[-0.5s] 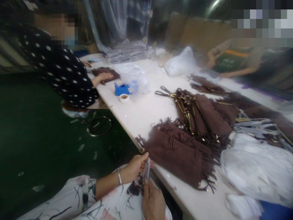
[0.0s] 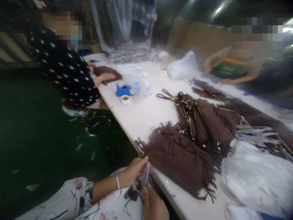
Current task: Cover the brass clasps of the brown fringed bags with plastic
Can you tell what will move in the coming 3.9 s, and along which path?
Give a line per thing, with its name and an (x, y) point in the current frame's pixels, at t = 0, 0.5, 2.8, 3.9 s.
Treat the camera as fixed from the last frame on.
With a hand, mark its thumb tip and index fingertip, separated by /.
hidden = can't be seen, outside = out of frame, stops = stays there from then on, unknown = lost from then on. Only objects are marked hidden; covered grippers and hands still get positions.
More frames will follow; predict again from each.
brown fringed bag with wrist strap: (175, 160) (178, 155) hidden (180, 148)
small clear plastic sleeve: (145, 175) (157, 155) stops
long clear plastic sleeve: hidden hidden (248, 197) (221, 194)
left hand: (148, 155)/(151, 165) (146, 152)/(147, 152) unknown
right hand: (149, 187)/(145, 191) (171, 167)/(172, 157) (255, 207)/(254, 201) (218, 198)/(217, 203)

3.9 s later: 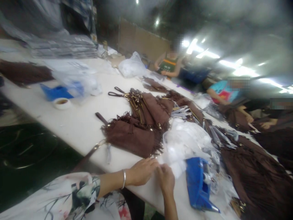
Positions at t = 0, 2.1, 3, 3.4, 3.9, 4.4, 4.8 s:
brown fringed bag with wrist strap: (130, 139) (130, 139) (130, 139) (130, 139) (126, 140) stops
long clear plastic sleeve: (159, 161) (108, 166) (36, 195) (47, 185) (42, 189) (47, 183) (56, 179)
right hand: (158, 166)/(159, 169) (138, 156)/(137, 161) (72, 163)/(77, 170) (77, 169)/(82, 173) (67, 164)/(73, 165) (68, 162)/(74, 165) (71, 161)/(72, 166)

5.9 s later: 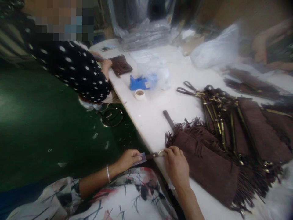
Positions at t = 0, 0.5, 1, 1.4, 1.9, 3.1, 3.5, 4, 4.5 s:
brown fringed bag with wrist strap: (205, 167) (207, 168) (204, 171) (206, 170) (208, 172) (203, 172) (203, 170) stops
long clear plastic sleeve: (139, 160) (144, 165) (142, 170) (146, 171) (150, 168) (146, 171) (150, 172) (151, 175) hidden
left hand: (142, 158)/(142, 160) (154, 159)/(151, 161) (155, 160)/(153, 164) (163, 160)/(160, 163) (168, 157)/(163, 159) (156, 161)/(154, 160) (155, 162)/(155, 164) (157, 165)/(156, 163) (158, 163)/(156, 162)
right hand: (167, 154)/(164, 151) (171, 159)/(164, 153) (169, 162)/(162, 158) (172, 165)/(164, 156) (175, 168)/(171, 157) (158, 167)/(155, 168) (158, 165)/(156, 167) (159, 167)/(156, 164) (161, 168)/(156, 160)

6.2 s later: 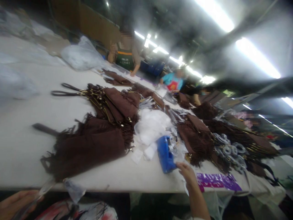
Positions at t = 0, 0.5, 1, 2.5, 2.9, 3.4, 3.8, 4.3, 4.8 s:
long clear plastic sleeve: hidden hidden outside (21, 207) (27, 202) outside outside outside outside

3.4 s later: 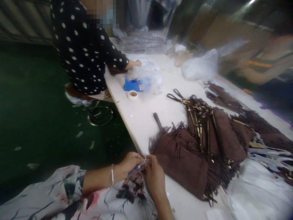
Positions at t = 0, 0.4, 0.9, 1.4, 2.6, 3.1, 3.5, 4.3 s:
long clear plastic sleeve: (136, 170) (132, 171) (131, 171) (130, 171) (133, 177) (126, 185) (126, 185) (129, 181)
right hand: (149, 165)/(147, 158) (150, 165)/(147, 158) (148, 167)/(144, 161) (148, 164)/(143, 160) (146, 169)/(144, 164) (147, 169)/(145, 167) (146, 168)/(144, 162) (161, 173)/(160, 165)

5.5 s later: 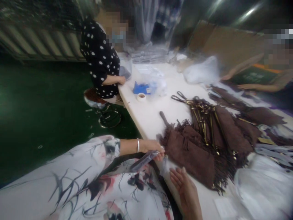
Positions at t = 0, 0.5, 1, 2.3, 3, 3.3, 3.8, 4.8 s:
brown fringed bag with wrist strap: (190, 158) (199, 158) (269, 177) outside hidden hidden hidden hidden
brown fringed bag with wrist strap: hidden hidden hidden hidden (209, 151) (202, 148) (194, 158) (188, 155)
small clear plastic sleeve: (164, 167) (190, 176) (231, 191) outside hidden hidden hidden hidden
long clear plastic sleeve: (143, 161) (150, 170) (169, 169) hidden hidden hidden hidden hidden
left hand: (169, 152)/(164, 156) (170, 159)/(170, 166) (179, 170)/(180, 176) unknown
right hand: (185, 169)/(178, 170) (198, 163)/(196, 163) (259, 177)/(261, 173) outside outside (202, 158)/(198, 150) (188, 171)/(183, 161) (183, 172)/(179, 163)

